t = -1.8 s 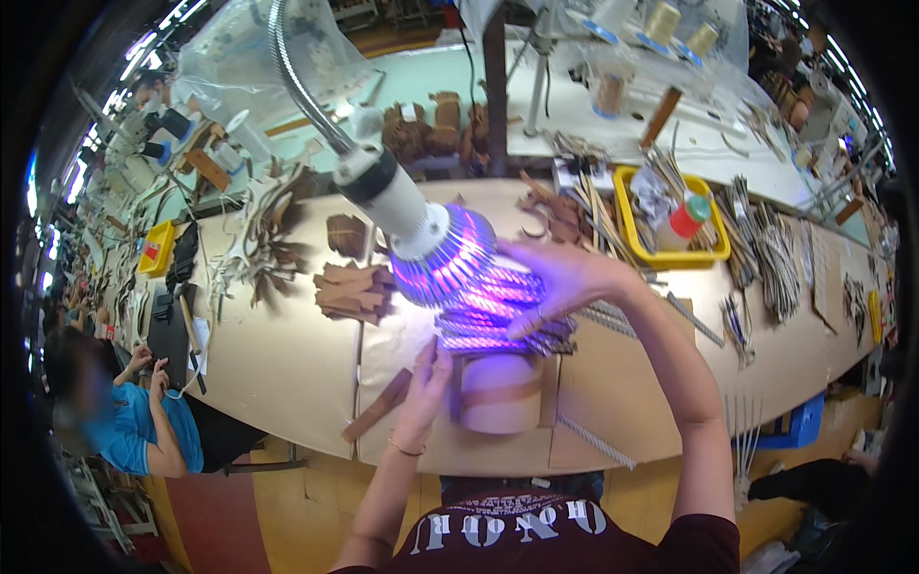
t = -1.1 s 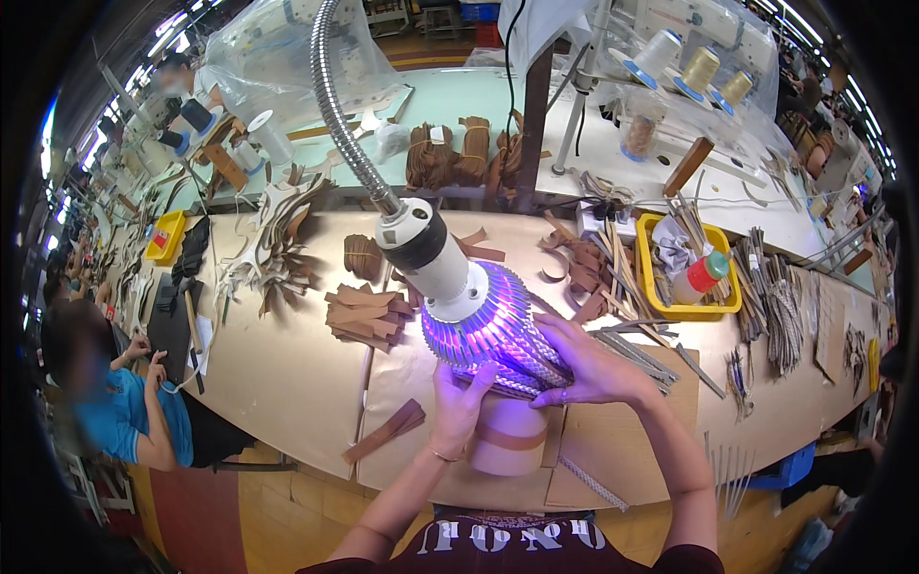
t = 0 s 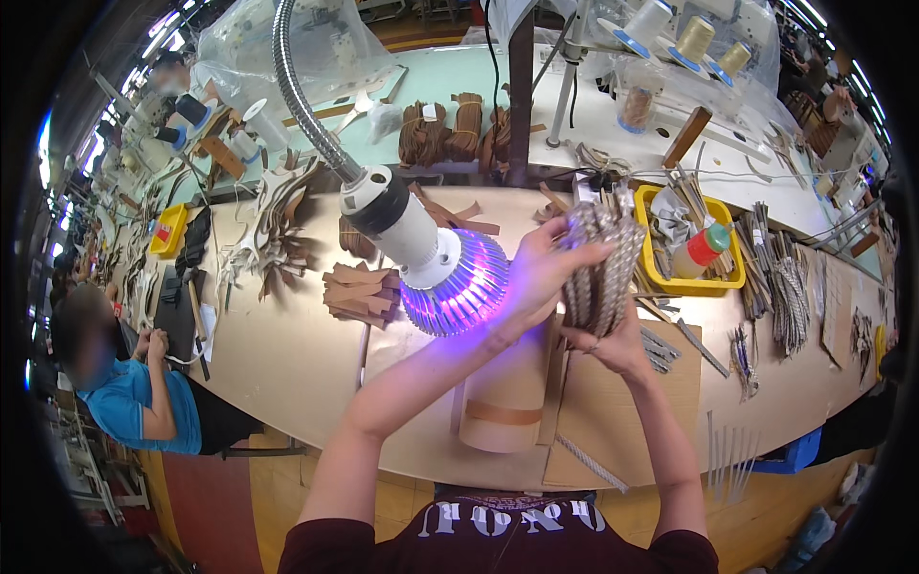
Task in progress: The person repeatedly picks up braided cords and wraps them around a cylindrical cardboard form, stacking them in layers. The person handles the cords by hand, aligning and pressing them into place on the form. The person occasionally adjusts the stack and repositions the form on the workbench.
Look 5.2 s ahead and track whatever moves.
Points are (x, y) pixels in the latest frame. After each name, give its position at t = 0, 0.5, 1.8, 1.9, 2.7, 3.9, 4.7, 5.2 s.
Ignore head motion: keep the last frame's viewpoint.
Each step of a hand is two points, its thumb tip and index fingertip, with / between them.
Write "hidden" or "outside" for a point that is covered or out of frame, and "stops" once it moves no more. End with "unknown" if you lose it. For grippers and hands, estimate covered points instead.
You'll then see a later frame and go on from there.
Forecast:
bundle of metallic braided strips: (600, 270) (554, 247) (465, 316) (457, 313) (434, 300) (447, 422) (427, 436) (436, 423)
yellow rubber band: hidden hidden hidden hidden hidden (494, 436) (504, 458) (503, 442)
left hand: (601, 244)/(597, 220) (507, 202)/(548, 212) (411, 282)/(437, 262) (411, 281)/(437, 262) (403, 262)/(427, 242) (448, 440)/(471, 382) (410, 484)/(436, 447) (437, 454)/(467, 405)
right hand: (565, 331)/(585, 276) (552, 290)/(545, 245) (500, 273)/(506, 259) (492, 280)/(496, 264) (670, 339)/(671, 324) (525, 432)/(527, 419) (561, 430)/(537, 440) (523, 408)/(498, 407)

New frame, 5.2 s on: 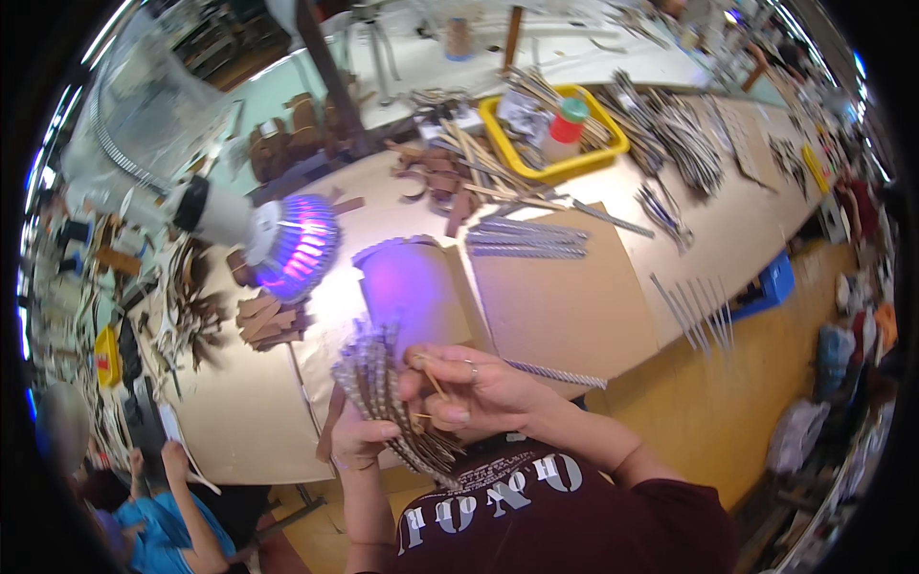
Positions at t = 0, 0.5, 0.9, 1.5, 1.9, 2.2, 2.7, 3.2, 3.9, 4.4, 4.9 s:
bundle of metallic braided strips: (385, 405) (360, 386) (422, 379) (452, 441) (426, 394) (409, 394) (406, 387) (337, 373) (284, 382) stops
yellow rubber band: (431, 387) (441, 355) (435, 367) (424, 390) (417, 404) (415, 394) (411, 376) (344, 360) hidden hidden (286, 379)
single metallic braided strip: (557, 375) (557, 375) (557, 375) (557, 375) (557, 375) (557, 375) (557, 375) (557, 375) (544, 371) (535, 326) (478, 319)
left hand: (387, 430)/(396, 371) (389, 430)/(394, 361) (454, 435)/(445, 370) (475, 438)/(469, 372) (445, 438)/(436, 356) (420, 430)/(424, 374) (379, 422)/(387, 375) (333, 416)/(334, 382) (274, 403)/(250, 381) (410, 379)/(395, 355) (411, 377)/(399, 363)
right hand: (432, 345)/(408, 355) (436, 377)/(434, 342) (487, 420)/(412, 315) (433, 455)/(394, 428) (392, 425)/(354, 350) (372, 390)/(368, 348) (345, 360)/(362, 330) (287, 350)/(305, 325) (558, 371)/(570, 350) (557, 321)/(560, 316) (477, 353)/(483, 331)

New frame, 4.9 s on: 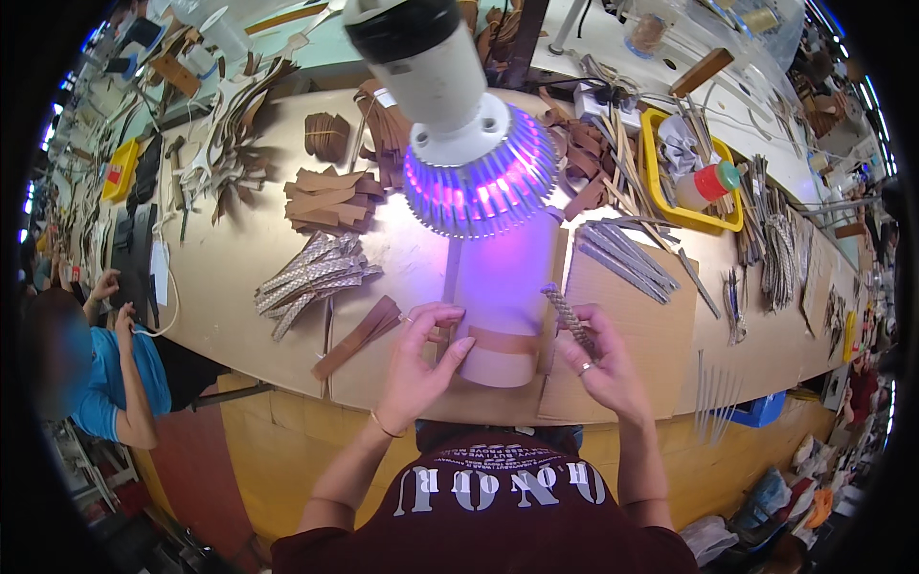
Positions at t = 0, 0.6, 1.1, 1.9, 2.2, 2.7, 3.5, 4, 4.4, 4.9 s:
single metallic braided strip: (572, 321) (553, 268) (546, 267) (517, 266) (561, 231) (569, 238) (611, 301) (650, 265) (507, 280) (495, 293)
brown leather strip: (503, 342) (514, 281) (513, 269) (515, 277) (515, 270) (519, 273) (538, 283) (507, 288) stops
left hand: (466, 339)/(461, 319) (479, 286)/(473, 265) (486, 302)/(484, 275) (503, 319)/(497, 282) (503, 321)/(495, 282) (503, 287)/(495, 269) (496, 292)/(503, 289) (486, 314)/(472, 281) (503, 338)/(489, 293) (501, 347)/(491, 308)
right hand: (547, 350)/(559, 329) (541, 301)/(557, 282) (560, 270)/(569, 275) (524, 263)/(550, 280) (575, 229)/(588, 257) (565, 264)/(575, 245) (619, 271)/(618, 275) (650, 271)/(649, 262) (537, 282)/(540, 254) (511, 291)/(519, 262)

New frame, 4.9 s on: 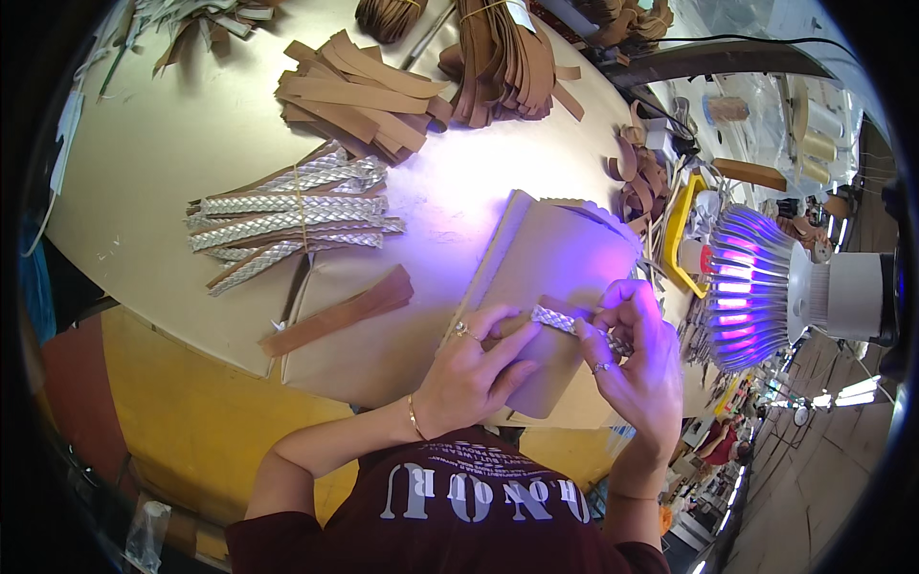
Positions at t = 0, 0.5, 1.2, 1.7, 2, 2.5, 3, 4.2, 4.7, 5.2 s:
single metallic braided strip: (574, 327) (573, 318) (574, 317) (590, 323) (629, 338) (634, 339) (620, 332) (606, 327) (624, 265) (594, 212)
brown leather strip: (564, 309) (561, 317) (561, 317) (569, 311) (572, 323) (541, 306) (525, 300) (523, 298) (609, 258) hidden
left hand: (529, 365)/(535, 323) (533, 368)/(538, 322) (533, 369)/(538, 320) (528, 362)/(533, 305) (509, 350)/(515, 295) (484, 336)/(491, 283) (482, 337)/(484, 279) (480, 332)/(491, 283) (439, 283)/(432, 232) (396, 292)/(386, 271)
right hand: (587, 328)/(607, 303) (587, 320)/(608, 290) (584, 313)/(614, 297) (593, 323)/(609, 304) (612, 336)/(615, 333) (583, 316)/(569, 313) (563, 300)/(543, 306) (561, 297)/(548, 293) (636, 255)/(629, 250) (620, 267)/(625, 251)

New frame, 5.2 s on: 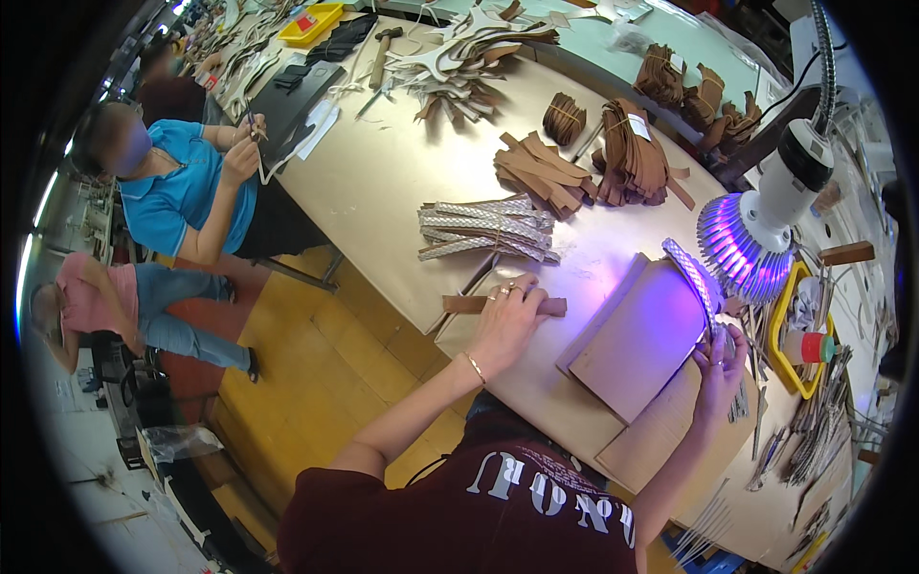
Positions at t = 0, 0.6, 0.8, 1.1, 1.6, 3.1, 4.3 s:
single metallic braided strip: (699, 283) (702, 303) stops
small stack of brown leather strips: (503, 304) (596, 345) (593, 349) (562, 348) hidden (578, 355) hidden
left hand: (542, 318)/(540, 298) (589, 355)/(591, 328) (585, 365)/(596, 325) (558, 341)/(571, 312) (583, 343)/(585, 290) (581, 363)/(573, 342) (546, 260)/(549, 231)
right hand: (720, 336)/(729, 328) (608, 349)/(631, 335) (598, 362)/(615, 351) (560, 403)/(571, 397) (654, 418)/(700, 358) (585, 370)/(608, 354) (682, 426)/(689, 415)

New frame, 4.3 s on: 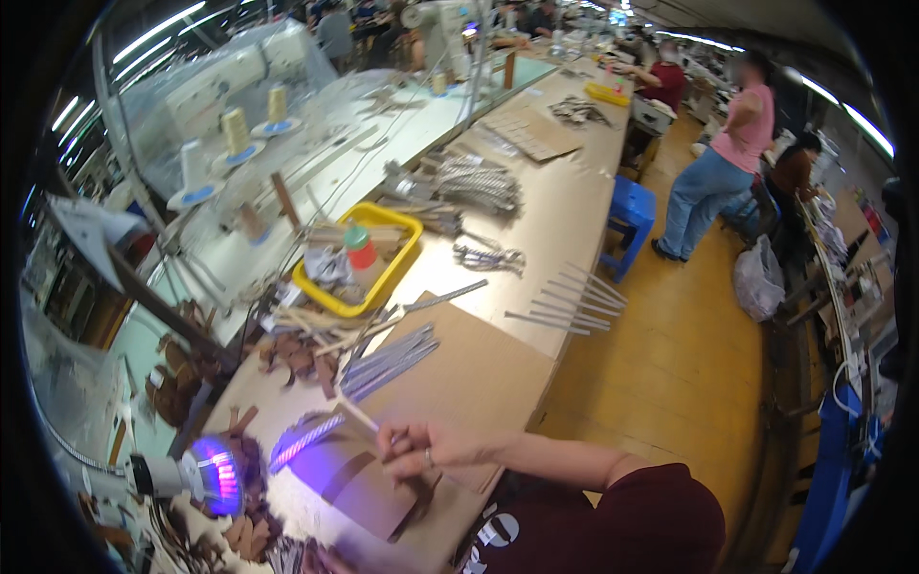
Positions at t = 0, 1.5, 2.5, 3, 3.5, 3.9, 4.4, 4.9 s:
brown leather strip: hidden (378, 499) (411, 483) (365, 510) (371, 494) (371, 502) stops
brown leather strip: hidden (390, 498) (367, 526) (344, 545) (344, 545) (343, 545) (336, 544) (343, 510)
left hand: (317, 540)/(295, 532) (373, 510)/(380, 495) (324, 554)/(327, 546) (373, 527)/(361, 516) (368, 514)/(372, 515) (358, 515)/(351, 515) (351, 529)/(341, 527) (356, 521)/(354, 514)
right hand: (393, 477)/(387, 464) (391, 503)/(378, 490) (447, 421)/(433, 406) (373, 500)/(351, 487) (377, 458)/(363, 439) (399, 439)/(398, 425) (368, 497)/(362, 484) (360, 464)/(354, 452)

